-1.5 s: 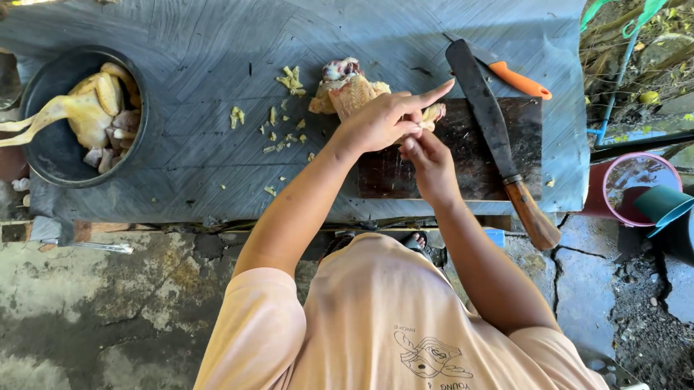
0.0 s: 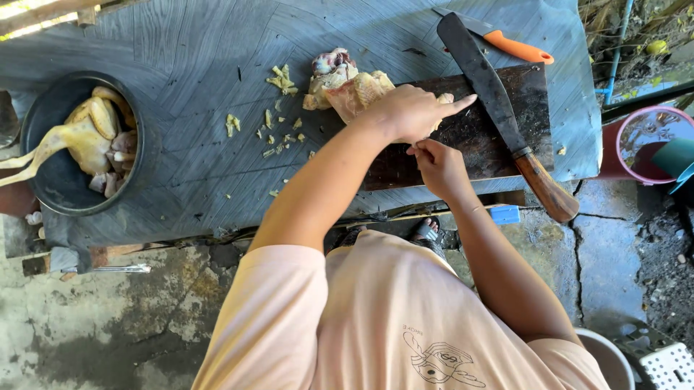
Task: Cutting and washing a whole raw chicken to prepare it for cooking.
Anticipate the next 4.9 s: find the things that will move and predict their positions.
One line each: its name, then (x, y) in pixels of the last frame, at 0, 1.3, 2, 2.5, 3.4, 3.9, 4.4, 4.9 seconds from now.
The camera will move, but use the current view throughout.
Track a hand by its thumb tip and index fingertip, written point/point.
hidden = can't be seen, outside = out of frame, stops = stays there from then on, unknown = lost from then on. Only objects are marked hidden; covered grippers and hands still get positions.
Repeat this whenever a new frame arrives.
raw chicken carcass with wings: (377, 100) (343, 91) (413, 101) (407, 99) (384, 89) (389, 80) (418, 86) (417, 95)
thin pale strip of chicken innards: hidden hidden (492, 54) (501, 62) (439, 73) stops
left hand: (434, 116)/(473, 91) (425, 34)/outside (442, 125)/(491, 66) (418, 106)/(465, 80) (389, 132)/(401, 77) (398, 117)/(410, 57) (409, 102)/(429, 48) (410, 85)/(444, 36)
right hand: (417, 153)/(412, 148) (461, 101)/(449, 93) (510, 53)/(490, 29) (528, 29)/(522, 8) (422, 118)/(418, 99) (428, 93)/(432, 94) (428, 95)/(420, 109) (435, 87)/(426, 98)

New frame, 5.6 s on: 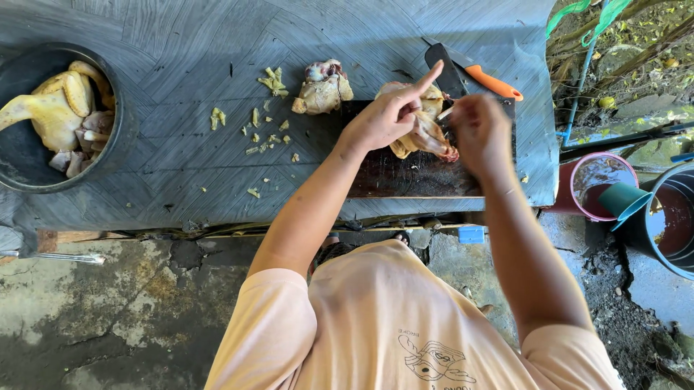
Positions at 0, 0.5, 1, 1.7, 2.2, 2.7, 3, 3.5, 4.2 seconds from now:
raw chicken carcass with wings: (421, 122) (414, 120) (416, 134) (447, 148) (447, 148) (453, 146) (459, 150) (461, 139) (450, 149)
orange-handled knife: (475, 71) (479, 71) (534, 75) (473, 213) (472, 213) (476, 183) (459, 173) (489, 182) (487, 205)
left hand: (413, 114)/(441, 63) (399, 124)/(418, 68) (410, 125)/(442, 71) (446, 133)/(507, 109) (457, 141)/(512, 110) (460, 152)/(510, 127) (470, 158)/(515, 118) (458, 142)/(501, 100) (452, 140)/(494, 101)
right hand: (456, 108)/(460, 106) (492, 90)/(501, 73) (535, 103)/(546, 101) (489, 240)/(473, 232) (480, 242)/(489, 223) (481, 210)/(484, 184) (471, 198)/(469, 174) (510, 207)/(502, 181) (507, 231)/(498, 206)

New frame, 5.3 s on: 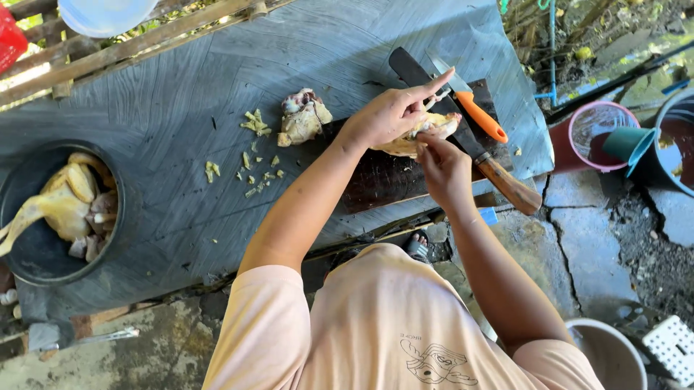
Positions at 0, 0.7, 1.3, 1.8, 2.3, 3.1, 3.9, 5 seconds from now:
raw chicken carcass with wings: (418, 130) (417, 125) (411, 133) (354, 123) (590, 129) (645, 199) (622, 138) (609, 136)
left hand: (426, 119)/(451, 69) (416, 111)/(460, 84) (406, 129)/(446, 89) (320, 130)/(313, 87) (493, 164)/(502, 98) (634, 212)/(624, 168) (609, 135)/(608, 103) (614, 136)/(601, 108)
right hand: (420, 147)/(419, 138) (421, 141)/(415, 135) (426, 147)/(432, 122) (372, 107)/(366, 103) (662, 138)/(664, 124) (643, 224)/(645, 210) (626, 147)/(622, 134) (610, 146)/(607, 135)

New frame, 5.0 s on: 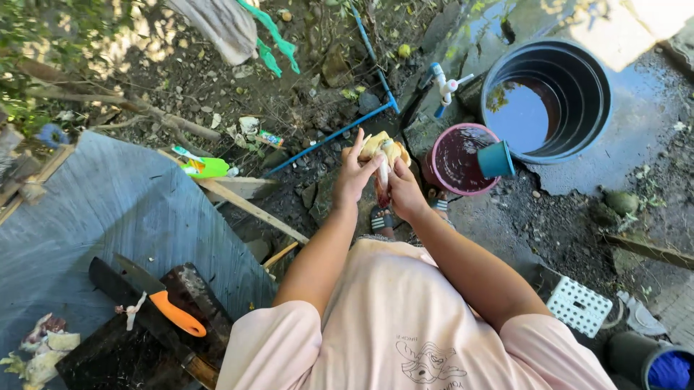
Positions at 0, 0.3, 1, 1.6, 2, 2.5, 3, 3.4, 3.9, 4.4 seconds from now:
raw chicken carcass with wings: (382, 155) (392, 155) (402, 155) (406, 139) (408, 138) stops
left hand: (381, 158)/(361, 131) (386, 165)/(376, 136) (397, 156)/(395, 133) (401, 141)/(398, 121) (405, 143)/(398, 121) (410, 147)/(400, 124) (408, 145)/(400, 125) (410, 141)/(399, 125) (413, 132)/(411, 123) (411, 132)/(419, 118)
right hand: (387, 164)/(382, 151) (388, 166)/(383, 161) (432, 94)/(439, 71) (415, 93)/(425, 91) (420, 131)/(419, 134) stops

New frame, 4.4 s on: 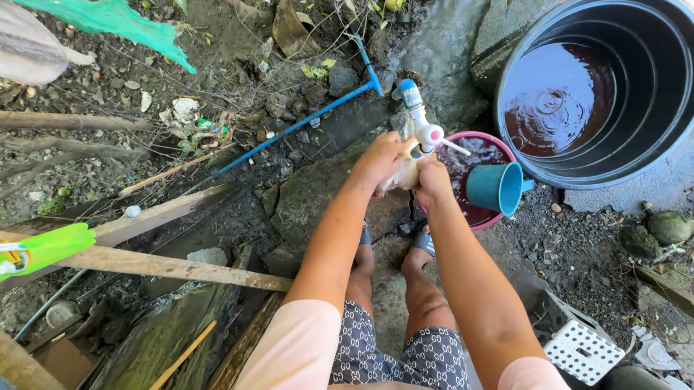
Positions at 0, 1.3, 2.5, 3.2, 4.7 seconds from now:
raw chicken carcass with wings: (404, 168) (407, 165) (401, 179) (397, 163) (378, 191)
left hand: (401, 160)/(415, 139) (404, 164)/(390, 130) (387, 179)/(397, 144) (396, 172)/(361, 131) (368, 215)/(360, 194)
right hand: (417, 160)/(413, 154) (420, 162)/(415, 159) (418, 171)/(416, 170) (414, 166)/(410, 165) (385, 217)/(392, 204)

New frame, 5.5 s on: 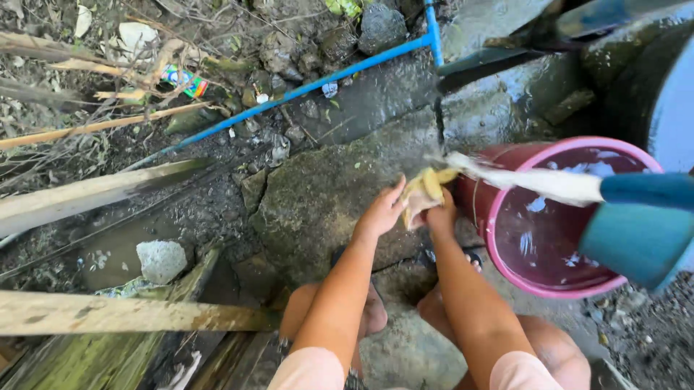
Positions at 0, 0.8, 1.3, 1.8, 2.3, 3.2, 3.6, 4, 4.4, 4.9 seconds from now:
raw chicken carcass with wings: (424, 194) (521, 200) (517, 192) (537, 200) (531, 197) (535, 194) (527, 202) (504, 189) (527, 198) (538, 193)
left hand: (406, 201)/(404, 176) (476, 160)/(496, 114) (484, 137)/(481, 93) (497, 156)/(516, 120) (498, 167)/(508, 139) (497, 148)/(515, 108) (493, 164)/(518, 109) (470, 170)/(469, 158) (497, 154)/(500, 120) (519, 185)/(496, 126)
right hand: (430, 193)/(436, 183) (535, 174)/(508, 150) (511, 193)/(493, 172) (538, 194)/(524, 165) (512, 186)/(504, 174) (523, 201)/(518, 170) (534, 200)/(511, 175) (504, 193)/(489, 171) (508, 192)/(505, 170) (543, 191)/(522, 163)

